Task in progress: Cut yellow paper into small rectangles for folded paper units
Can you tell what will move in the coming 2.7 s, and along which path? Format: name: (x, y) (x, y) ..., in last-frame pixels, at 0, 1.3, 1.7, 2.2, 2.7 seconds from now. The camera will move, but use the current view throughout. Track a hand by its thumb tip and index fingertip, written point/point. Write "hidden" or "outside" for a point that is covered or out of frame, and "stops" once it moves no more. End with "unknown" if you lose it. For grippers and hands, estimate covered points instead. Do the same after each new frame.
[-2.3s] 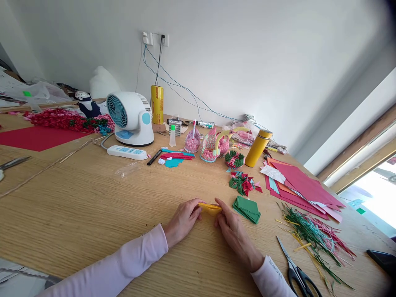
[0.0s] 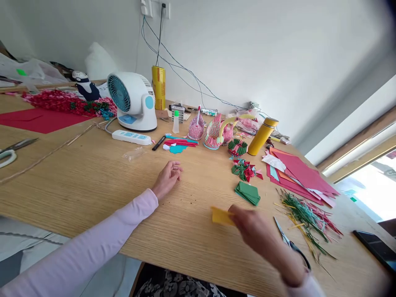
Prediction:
left hand: (179, 171)/(180, 165) (217, 195)/(219, 192) (218, 196)/(220, 199) (222, 198)/(222, 197) (220, 193)/(217, 189)

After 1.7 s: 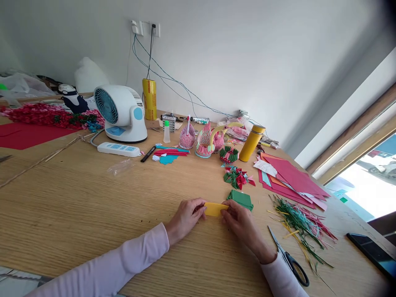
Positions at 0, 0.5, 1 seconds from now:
left hand: (209, 208)/(211, 210) (212, 210)/(212, 210) (210, 204)/(208, 200)
right hand: (222, 210)/(220, 210) (223, 204)/(218, 201) (221, 204)/(220, 207)

